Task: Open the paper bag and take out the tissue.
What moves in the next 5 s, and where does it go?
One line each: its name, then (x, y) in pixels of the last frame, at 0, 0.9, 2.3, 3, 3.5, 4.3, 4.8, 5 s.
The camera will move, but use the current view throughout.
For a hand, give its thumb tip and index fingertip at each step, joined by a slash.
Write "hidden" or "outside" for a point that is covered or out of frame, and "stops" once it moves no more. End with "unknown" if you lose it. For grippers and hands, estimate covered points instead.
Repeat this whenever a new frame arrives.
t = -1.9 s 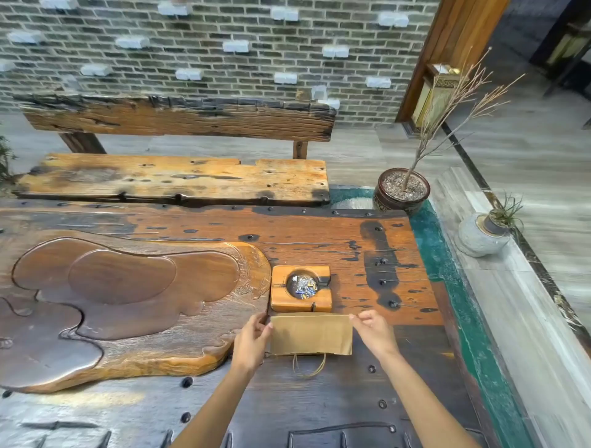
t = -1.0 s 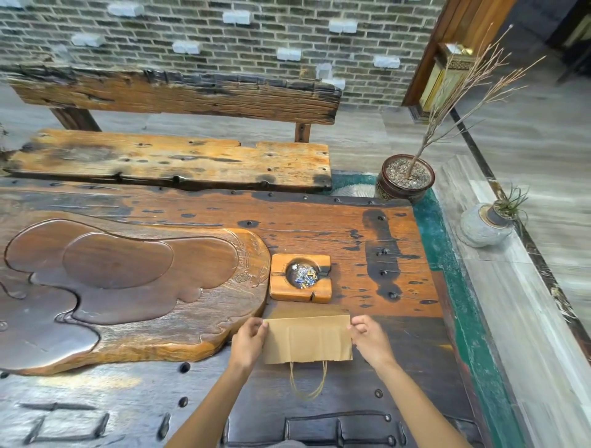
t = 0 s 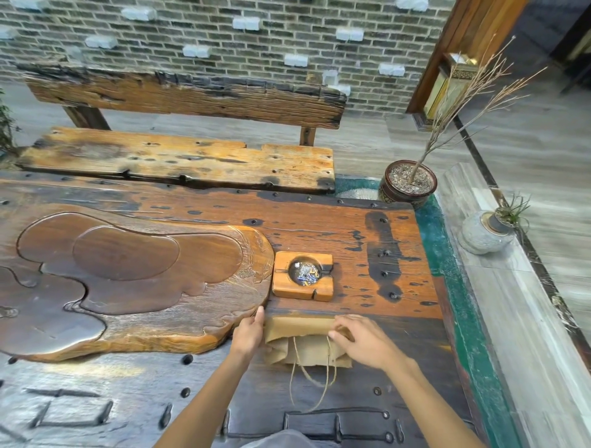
brown paper bag: (307, 342) (309, 337) (316, 351) (328, 347) (329, 344) (329, 341) (335, 345) (338, 348)
white tissue: hidden hidden (308, 347) (308, 347) (308, 347) (315, 345) (320, 348) (325, 347)
left hand: (260, 307)/(269, 328) (290, 318)/(281, 334) (265, 320)/(271, 334) (267, 330)/(272, 342) (274, 325)/(272, 341) (281, 321)/(274, 340) (283, 324)/(275, 345) (288, 326)/(282, 342)
right hand: (330, 333)/(332, 331) (335, 302)/(334, 314) (330, 335)/(324, 333) (350, 369)/(334, 335) (341, 362)/(341, 346) (350, 366)/(350, 373) (349, 353)/(352, 366) (343, 345)/(347, 353)

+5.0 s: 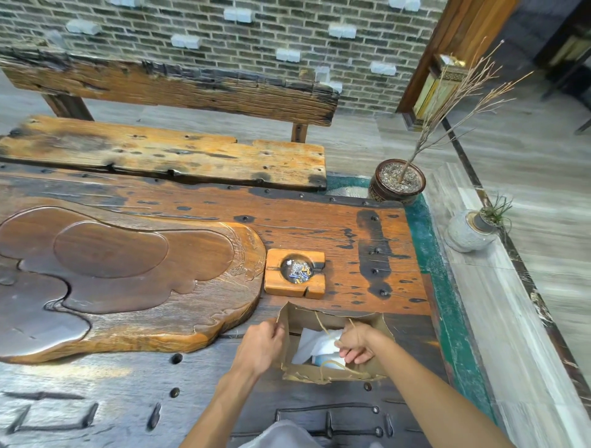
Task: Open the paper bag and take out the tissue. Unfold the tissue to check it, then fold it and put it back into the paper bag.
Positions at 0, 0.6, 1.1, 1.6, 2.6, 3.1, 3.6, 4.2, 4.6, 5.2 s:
brown paper bag: (332, 345) (336, 347) (357, 366) stops
white tissue: (319, 345) (351, 350) (393, 343) (380, 304) (377, 291) (375, 279) (388, 274) (387, 277) (385, 272) (380, 274)
left hand: (281, 324)/(275, 340) (282, 330)/(286, 314) (360, 340)/(356, 274) (354, 263)/(361, 258) (345, 255)/(345, 231) (322, 246)/(328, 235) (314, 242)/(330, 245) (311, 233)/(333, 245) (312, 230)/(333, 244) (317, 230)/(331, 223)
right hand: (335, 342)/(339, 350) (355, 336)/(359, 346) (376, 291)/(376, 308) (392, 217)/(373, 221) (369, 266)/(364, 233) (395, 251)/(391, 233) (399, 246)/(396, 242) (411, 234)/(411, 204) (393, 234)/(387, 227) (385, 236)/(384, 218)

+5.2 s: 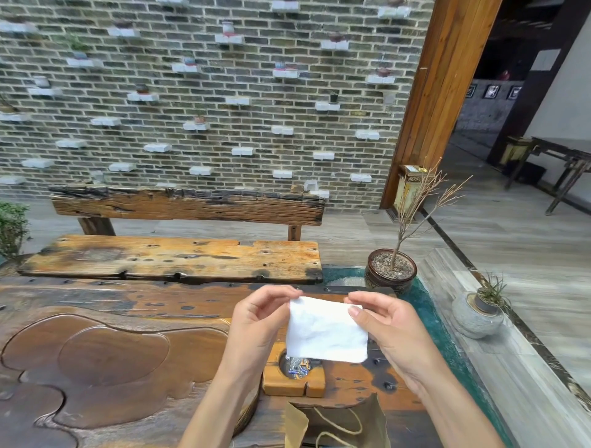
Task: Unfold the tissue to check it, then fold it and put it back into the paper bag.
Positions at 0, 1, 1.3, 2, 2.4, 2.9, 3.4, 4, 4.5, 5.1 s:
white tissue: (327, 330) (336, 329) (331, 324) (345, 346) (350, 319) (358, 329) (342, 345) (335, 366) (375, 400) (394, 429)
left hand: (293, 309)/(300, 301) (315, 299)/(317, 309) (303, 289)/(310, 300) (345, 292)/(341, 299) (338, 288)/(340, 283) (332, 284)/(336, 305) (318, 297)/(330, 314) (293, 319)/(310, 333) (285, 372)/(293, 392) (311, 437)/(319, 423)
right hand: (347, 310)/(346, 296) (350, 303)/(346, 302) (346, 286)/(340, 309) (350, 310)/(338, 315) (362, 297)/(349, 304) (363, 284)/(356, 308) (357, 300)/(335, 310) (348, 332)/(339, 336) (389, 372)/(375, 374) (398, 403)/(397, 411)

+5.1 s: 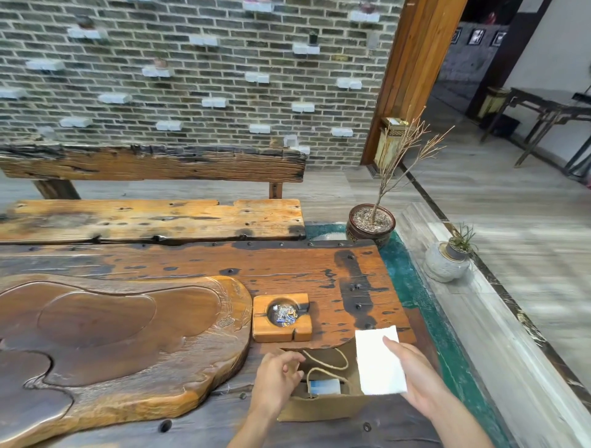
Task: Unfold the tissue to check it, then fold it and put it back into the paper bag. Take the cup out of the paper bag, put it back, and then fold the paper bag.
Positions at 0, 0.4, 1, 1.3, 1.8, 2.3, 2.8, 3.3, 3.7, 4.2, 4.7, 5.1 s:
brown paper bag: (323, 385) (317, 378) (308, 365) (304, 355) (300, 345) (305, 343) (307, 343) (310, 349) (313, 355) (310, 360) (312, 365) (321, 371)
white tissue: (380, 361) (363, 367) (327, 375) (308, 375) (296, 388) (290, 392) (286, 389) (288, 383) (296, 381) stops
left hand: (302, 374)/(309, 362) (281, 382)/(291, 355) (273, 383)/(279, 338) (273, 387)/(281, 339) (266, 386)/(275, 338) (267, 386)/(274, 340) (267, 384)/(276, 336) (268, 380)/(276, 338) (272, 380)/(280, 337) (271, 379)/(279, 336) (271, 379)/(277, 339) (275, 378)/(282, 338)
right hand: (382, 339)/(380, 346) (360, 341)/(362, 344) (329, 365)/(329, 370) (312, 365)/(313, 375) (296, 377)/(296, 385) (289, 385)/(288, 393) (287, 378)/(287, 385) (288, 376)/(284, 391) (317, 375)/(322, 393) (339, 399)/(347, 395) (335, 396)/(335, 405) (340, 397)/(347, 393)

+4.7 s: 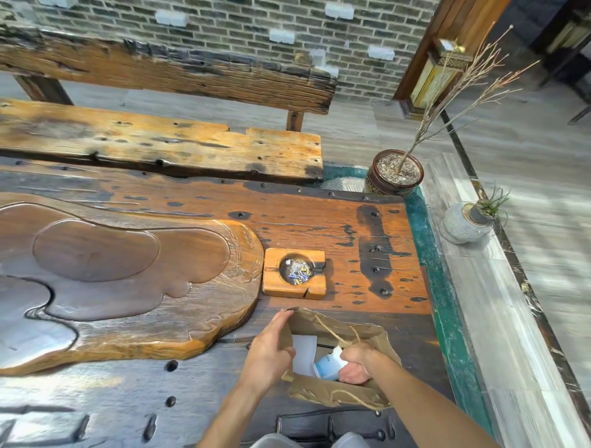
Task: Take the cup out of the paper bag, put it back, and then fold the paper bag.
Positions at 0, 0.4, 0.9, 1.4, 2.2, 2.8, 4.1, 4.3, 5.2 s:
brown paper bag: (339, 359) (347, 364) (347, 364) (349, 359) (356, 362) (346, 356) (337, 368) (334, 368) (333, 364)
white tissue: (304, 355) (304, 355) (304, 355) (304, 355) (304, 355) (324, 356) hidden hidden hidden
blue and white paper cup: (331, 365) (338, 361) (345, 358) (347, 363) (356, 367) (350, 360) hidden hidden hidden
left hand: (285, 355)/(294, 311) (291, 355)/(301, 311) (294, 354)/(303, 309) (296, 353)/(305, 310) (293, 334)/(295, 308) (292, 320)/(309, 338) (307, 361)/(314, 353) (319, 359)/(326, 353) (307, 361)/(311, 361)
right hand: (344, 363)/(344, 372) (350, 366)/(356, 360) (365, 354)/(357, 359) (360, 364)/(354, 358) (426, 327)/(420, 332) (394, 325)/(380, 351) (366, 360)/(366, 353) (344, 357)/(343, 350) (369, 362)/(365, 355)

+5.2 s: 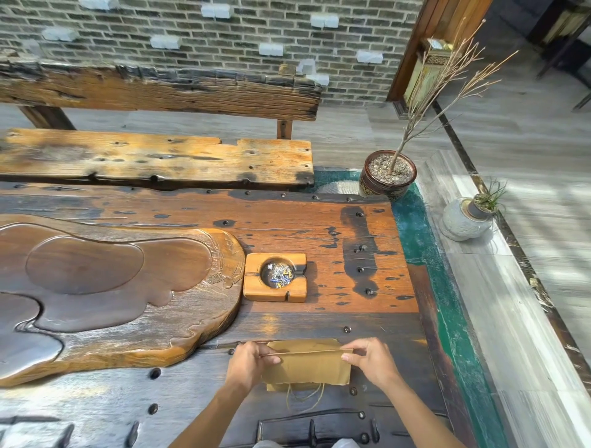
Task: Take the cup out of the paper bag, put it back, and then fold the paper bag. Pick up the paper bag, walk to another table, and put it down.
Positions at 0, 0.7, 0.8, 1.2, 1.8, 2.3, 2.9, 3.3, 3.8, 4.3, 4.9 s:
brown paper bag: (307, 365) (306, 364) (306, 362) (306, 335) (301, 269) (301, 179) (200, 178) hidden hidden hidden hidden
left hand: (281, 363)/(283, 363) (274, 361)/(268, 372) (272, 356)/(269, 367) (270, 323)/(266, 332) (241, 236)/(232, 224) (181, 94)/(175, 61) outside unknown
right hand: (343, 362)/(340, 354) (341, 358)/(343, 353) (343, 350)/(345, 346) (352, 319)/(355, 316) (372, 236)/(379, 215) (432, 116)/(457, 74) (417, 35)/outside (70, 100)/outside unknown

